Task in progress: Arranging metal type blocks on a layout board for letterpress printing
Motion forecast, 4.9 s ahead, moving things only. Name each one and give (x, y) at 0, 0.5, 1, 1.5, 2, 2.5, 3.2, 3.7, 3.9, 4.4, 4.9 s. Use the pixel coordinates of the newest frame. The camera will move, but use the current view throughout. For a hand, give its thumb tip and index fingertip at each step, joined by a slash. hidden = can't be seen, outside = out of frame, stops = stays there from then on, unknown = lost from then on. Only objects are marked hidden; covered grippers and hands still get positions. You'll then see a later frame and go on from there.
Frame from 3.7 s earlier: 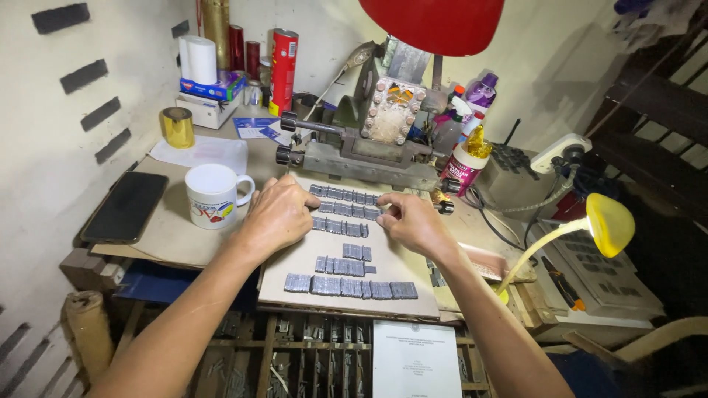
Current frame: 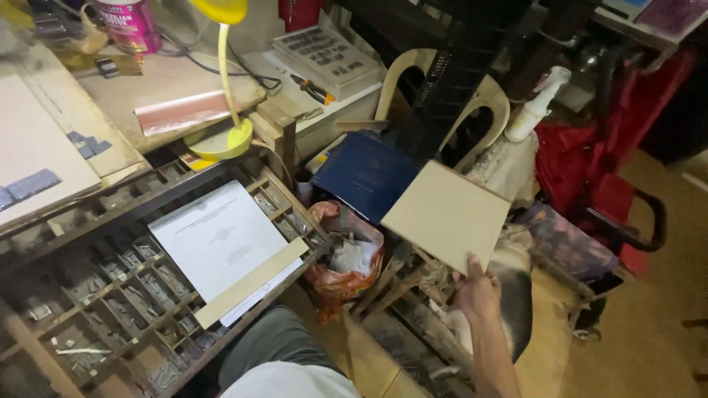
large cardboard layout board: (28, 149) (28, 149) (28, 149) (28, 149) outside outside (25, 194) (110, 226) (164, 229) (318, 248) (411, 252)
spare beige cardboard board: (447, 217) (458, 210) (458, 186) stops
first row of metal type: hidden hidden outside outside outside outside outside outside outside (303, 190) (423, 198)
second row of metal type: outside outside outside outside outside outside outside (50, 211) (105, 209) (316, 214) (422, 224)
third row of metal type: outside outside outside outside outside outside outside (53, 241) (110, 241) (312, 238) (413, 235)
right hand: (472, 256)/(472, 257) (484, 253)/(481, 255) (307, 231)/(299, 226) (88, 195)/(83, 167) (96, 186)/(97, 159) (105, 198)/(111, 186) (121, 234)/(118, 201) (240, 249)/(219, 224) (287, 256)/(266, 229) (424, 319)/(410, 286) (475, 332)/(463, 312)

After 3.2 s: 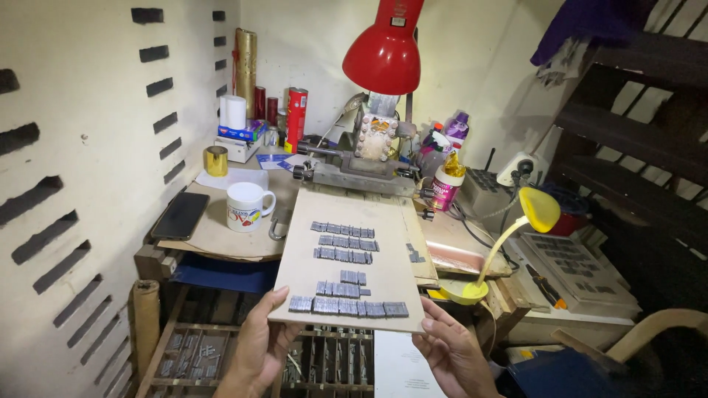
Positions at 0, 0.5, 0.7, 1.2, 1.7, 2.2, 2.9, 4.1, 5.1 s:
large cardboard layout board: (348, 256) (367, 300) (391, 326) outside outside outside outside outside outside
first row of metal type: (343, 230) (361, 258) (390, 273) (532, 379) outside outside outside outside outside
second row of metal type: (348, 242) (369, 276) (396, 294) outside outside outside hidden outside outside
third row of metal type: (343, 255) (364, 294) (391, 314) outside outside outside outside outside outside
left hand: (286, 289)/(300, 284) (302, 349)/(310, 311) (324, 385)/(333, 332) outside/(463, 390) outside outside outside outside outside
right hand: (422, 321)/(417, 298) (468, 388)/(453, 354) outside/(488, 388) outside outside outside outside outside outside

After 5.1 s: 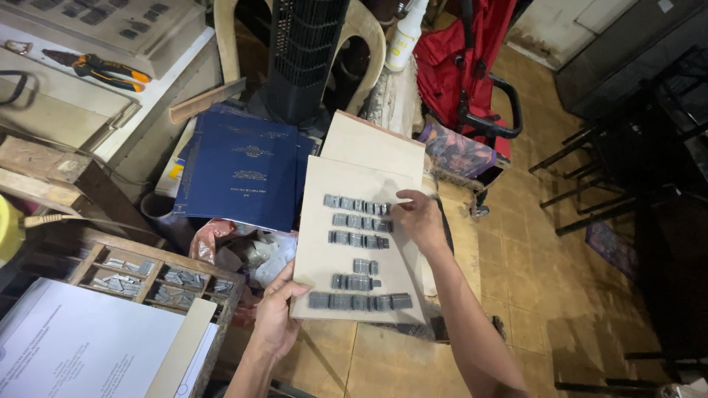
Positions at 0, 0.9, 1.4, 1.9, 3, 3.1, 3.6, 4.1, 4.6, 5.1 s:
large cardboard layout board: (361, 238) (350, 244) (340, 242) (353, 245) stops
first row of metal type: (357, 206) (347, 206) (343, 201) (343, 204) (354, 203) (353, 201) (354, 202) (357, 202) (353, 202) (347, 200)
second row of metal type: (362, 223) hidden hidden (355, 224) (347, 221) (344, 220) (349, 223) (355, 225) (350, 223) (338, 221)
third row of metal type: (358, 240) (345, 241) (340, 239) (351, 241) (350, 240) (349, 238) (352, 243) (352, 241) (353, 241) (345, 241)
left hand: (308, 289)/(303, 253) (307, 282)/(308, 252) (294, 265)/(290, 234) (299, 263)/(294, 230) stops
right hand: (395, 207)/(398, 197) (315, 195)/(368, 178) (313, 194)/(368, 172) (387, 179)/(397, 172) (362, 194)/(395, 184) (360, 193)/(397, 181) (390, 194)/(374, 180) (394, 202)/(403, 192) (383, 193)/(390, 187) (324, 193)/(378, 173)

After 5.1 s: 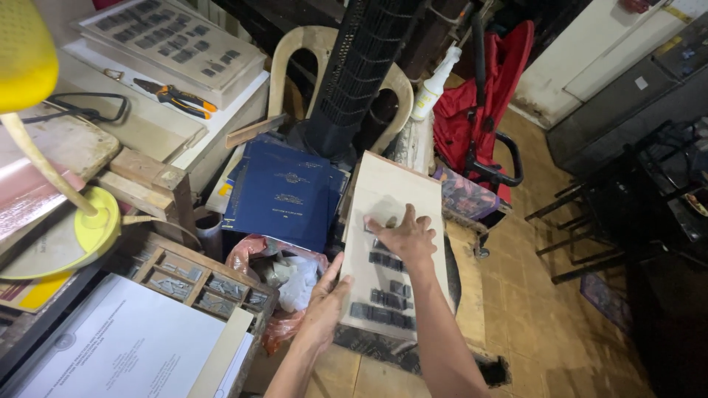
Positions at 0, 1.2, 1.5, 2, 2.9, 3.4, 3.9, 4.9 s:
large cardboard layout board: (393, 265) (394, 270) (395, 271) (397, 270) (389, 284) (393, 278) stops
first row of metal type: (389, 227) (401, 195) stops
second row of metal type: (383, 244) (401, 252) (396, 250) (397, 248) (398, 202) (403, 207) stops
third row of metal type: (388, 262) (396, 266) (390, 265) (389, 263) (390, 283) (391, 278) (391, 278) (386, 273)
left hand: (351, 280)/(343, 252) (350, 281)/(343, 255) (352, 283)/(344, 256) (352, 282)/(345, 256) (339, 297)/(335, 272) (343, 296)/(339, 268) stops
right hand: (369, 219)/(412, 206) (401, 203)/(429, 199) (388, 239)/(424, 230) (374, 242)/(417, 220) (380, 197)/(429, 177) (423, 268)/(423, 254) (424, 291)/(423, 267) (362, 266)/(402, 241)

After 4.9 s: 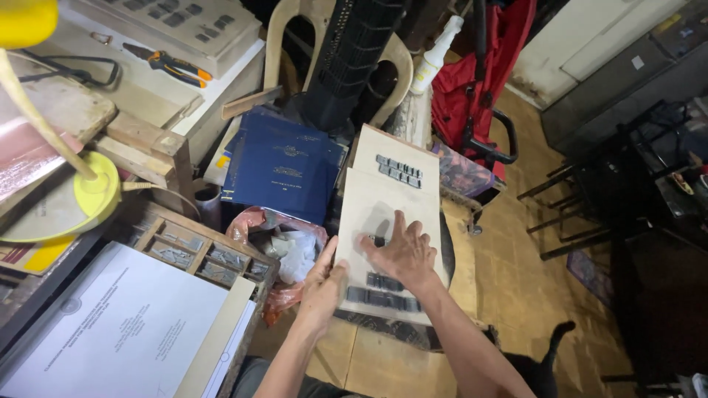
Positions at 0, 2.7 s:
large cardboard layout board: (393, 245) outside
third row of metal type: (383, 242) (380, 165)
left hand: (344, 264)/(337, 235) outside
right hand: (359, 235)/(399, 211) (430, 195)/(434, 192)

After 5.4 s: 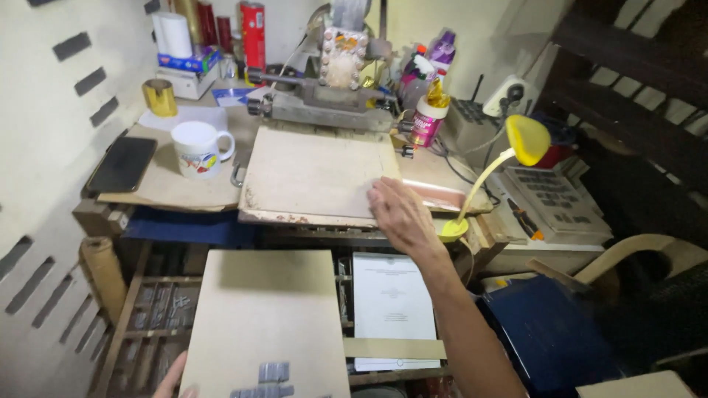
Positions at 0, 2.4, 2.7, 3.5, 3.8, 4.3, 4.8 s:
large cardboard layout board: (269, 337) (164, 311) (248, 247) (311, 196) (314, 193) (318, 183) (322, 178)
printed white paper sheet: (394, 310) (394, 310) (394, 310) (394, 310) (394, 310) (389, 299) (373, 308)
narrow cardboard strip: (395, 348) (395, 348) (395, 348) (395, 348) (391, 350) (389, 336) (374, 340)
left hand: (194, 388)/(187, 353) (31, 389)/(44, 347) (142, 284)/(155, 260) (250, 208)/(238, 187) (257, 207)/(242, 184) (268, 214)/(240, 180) (281, 205)/(238, 164)
right hand: (374, 191)/(368, 199) (401, 232)/(378, 225) (402, 239)/(378, 230) (358, 383)/(344, 381) (352, 378)/(336, 367) (359, 343)/(357, 328) (394, 242)/(405, 231)

